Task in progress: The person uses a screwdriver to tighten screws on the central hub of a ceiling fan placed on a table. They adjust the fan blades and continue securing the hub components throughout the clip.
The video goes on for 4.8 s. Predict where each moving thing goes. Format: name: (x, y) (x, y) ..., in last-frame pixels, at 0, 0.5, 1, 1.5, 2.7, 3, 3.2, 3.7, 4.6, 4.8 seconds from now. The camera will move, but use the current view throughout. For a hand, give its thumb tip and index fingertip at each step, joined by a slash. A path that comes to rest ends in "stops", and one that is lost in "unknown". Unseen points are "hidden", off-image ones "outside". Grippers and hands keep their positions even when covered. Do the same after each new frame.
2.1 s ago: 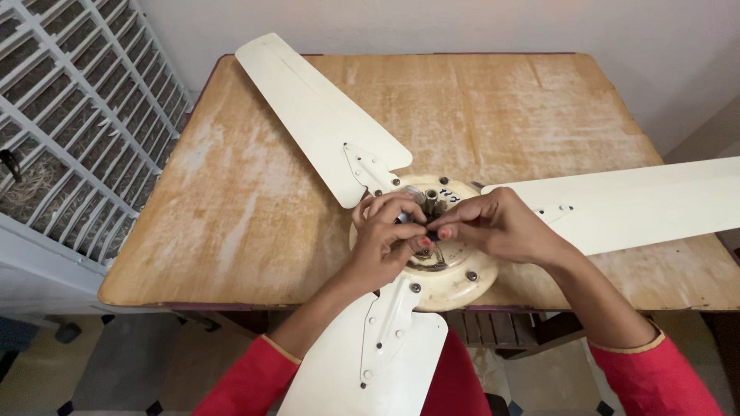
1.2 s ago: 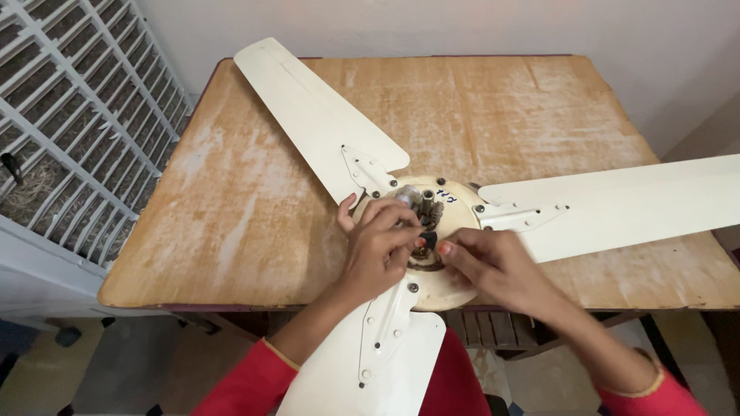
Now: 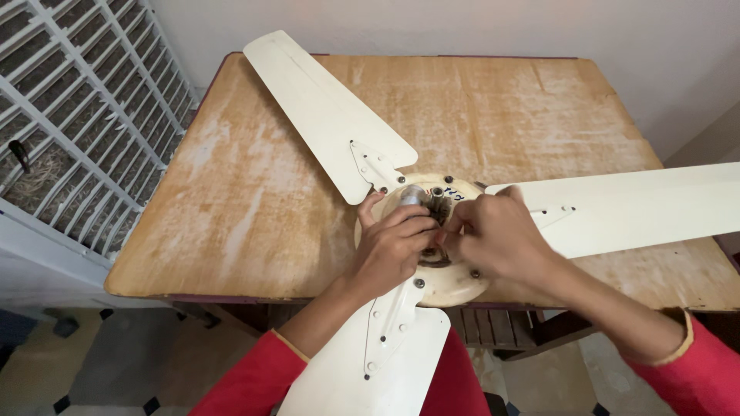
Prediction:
left hand: (420, 241)/(437, 238) (433, 239)/(439, 235) (430, 240)/(437, 238) (424, 240)/(436, 237) (419, 229)/(435, 227) (418, 230)/(435, 227) (413, 237)/(433, 223) (414, 237)/(435, 225) (431, 226)/(434, 221) (429, 229)/(432, 221)
right hand: (445, 243)/(457, 241) (465, 229)/(478, 217) (465, 242)/(447, 222) (460, 239)/(449, 247) (459, 240)/(450, 232) (444, 236)/(452, 253) (458, 249)/(448, 227) (458, 250)/(455, 226) (451, 252)/(452, 222) (450, 238)/(453, 224)

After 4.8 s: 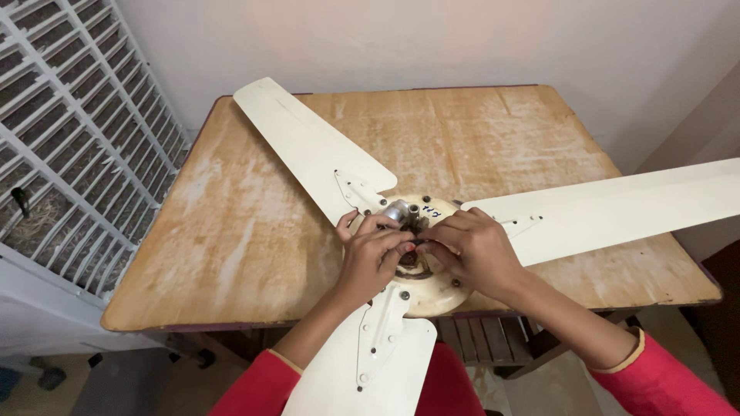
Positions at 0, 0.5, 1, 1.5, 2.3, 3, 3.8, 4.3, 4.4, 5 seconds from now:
black-handled screwdriver: hidden hidden hidden hidden hidden hidden (481, 194) (538, 169) (528, 184) (504, 215)
left hand: (408, 245)/(410, 238) (413, 247)/(413, 236) (413, 242)/(410, 214) (433, 236)/(428, 196) (413, 237)/(418, 202) (441, 269)/(431, 207) (418, 268)/(432, 204) (410, 261)/(422, 202) (416, 261)/(423, 200) (414, 221)/(423, 200)
right hand: (426, 251)/(428, 238) (434, 253)/(425, 236) (459, 228)/(449, 233) (467, 195)/(479, 182) (475, 226)/(500, 216) (503, 233)/(530, 227) (497, 200)/(498, 192) (569, 164)/(570, 160) (551, 179)/(564, 180) (525, 212)/(520, 212)

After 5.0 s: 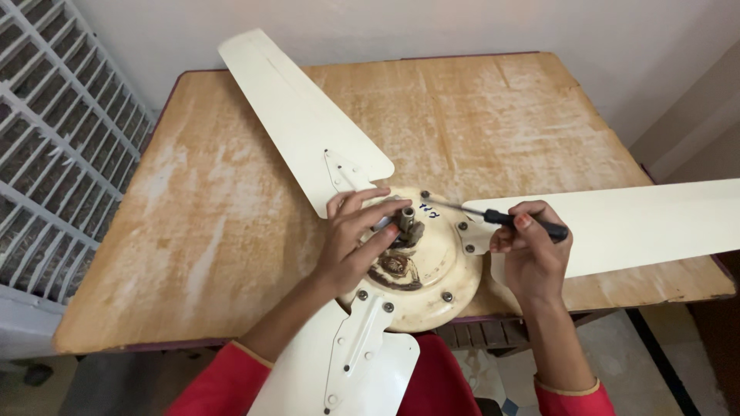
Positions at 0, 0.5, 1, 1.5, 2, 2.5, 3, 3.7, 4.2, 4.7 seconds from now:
black-handled screwdriver: (497, 217) (502, 234) (497, 237) (509, 250) (474, 268) (469, 257) (455, 230) (464, 246) (466, 243) (451, 242)
left hand: (393, 233)/(405, 204) (386, 223)/(414, 212) (396, 226)/(411, 215) (400, 225)/(408, 214) (407, 225)/(405, 211) (406, 228)/(401, 211) (396, 220)/(402, 206) stops
right hand: (522, 215)/(516, 213) (510, 223)/(519, 227) (502, 224)/(502, 225) (510, 245)/(501, 241) (456, 262)/(460, 257) (447, 254)/(446, 245) (430, 238)/(435, 229) (462, 245)/(459, 233) (465, 247)/(470, 232) (447, 250)/(456, 239)

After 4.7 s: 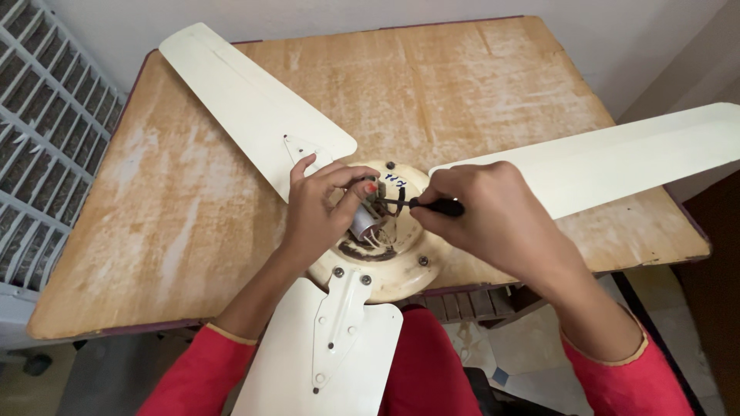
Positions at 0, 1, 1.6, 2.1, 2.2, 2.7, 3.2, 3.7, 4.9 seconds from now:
black-handled screwdriver: (425, 205) (410, 222) (411, 213) (426, 211) (423, 212) (417, 208) (405, 201) (402, 206) (411, 204)
right hand: (421, 214)/(431, 202) (436, 236)/(425, 218) (441, 238)/(421, 207) (461, 222)/(435, 211) (456, 223)/(429, 212) (441, 219)/(423, 209) (441, 209)/(425, 204) (438, 231)/(417, 212) (435, 221)/(419, 206)

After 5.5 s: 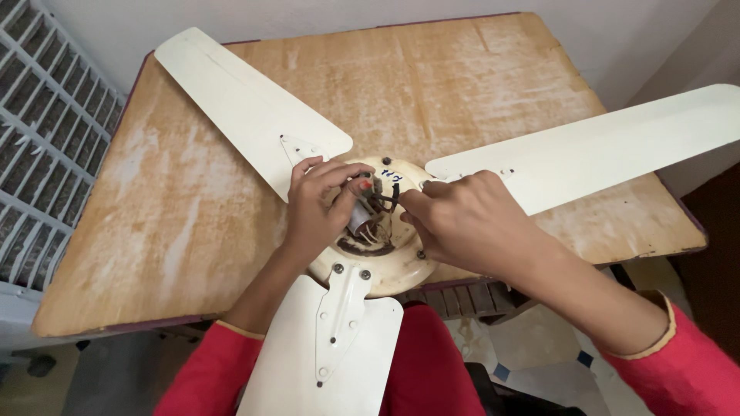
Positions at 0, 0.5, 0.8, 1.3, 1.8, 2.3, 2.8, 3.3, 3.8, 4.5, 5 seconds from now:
cream three-blade ceiling fan: (375, 225) (371, 239) (382, 241) (370, 238) (366, 237) (368, 234) (368, 236) (371, 235) (371, 236) (378, 234) (391, 244)
black-handled screwdriver: (401, 202) (427, 221) (469, 210) (411, 228) (378, 233) (363, 229) (374, 222) (382, 222) (400, 210) (442, 193) (477, 213)
left hand: (365, 181)/(368, 174) (364, 199)/(363, 179) (371, 251)/(342, 193) (359, 244)/(344, 204) (358, 246)/(343, 200) (357, 244)/(345, 198) (356, 243)/(340, 193) (359, 243)/(338, 188) (362, 243)/(339, 188) (377, 260)/(334, 183) (366, 260)/(338, 184)
right hand: (420, 219)/(425, 212) (428, 236)/(427, 211) (473, 232)/(478, 213) (382, 241)/(384, 226) (381, 241)/(370, 201) (390, 235)/(346, 197) (381, 230)/(342, 202) (388, 232)/(348, 192) (387, 216)/(368, 182) (438, 210)/(435, 192) (464, 236)/(452, 217)

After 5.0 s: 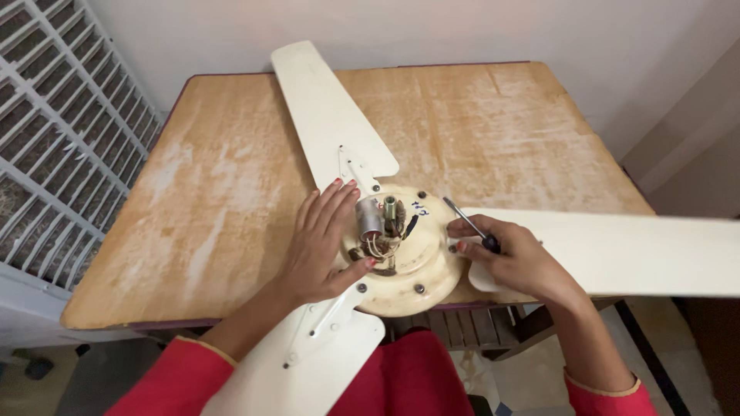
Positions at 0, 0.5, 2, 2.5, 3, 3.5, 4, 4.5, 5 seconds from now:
cream three-blade ceiling fan: (395, 247) (393, 246) (392, 239) (394, 236) (388, 234) (392, 234) (393, 238) (386, 233) (389, 231)
black-handled screwdriver: (474, 226) (481, 231) (454, 247) (449, 238) (431, 230) (425, 238) (424, 228) (421, 223) hidden
left hand: (373, 259)/(354, 191) (395, 324)/(397, 289) (412, 280)/(424, 269) (430, 273)/(427, 257) (417, 268)/(425, 260) (421, 274)/(423, 261) (415, 272)/(418, 264) (413, 268)/(423, 267) (417, 272)/(425, 272)
right hand: (462, 246)/(452, 230) (476, 251)/(471, 222) (453, 249)/(457, 224) (443, 241)/(458, 228) (440, 231)/(422, 200) (442, 244)/(420, 234) (415, 238)/(422, 212) (421, 182)/(437, 236) (459, 192)/(454, 246)

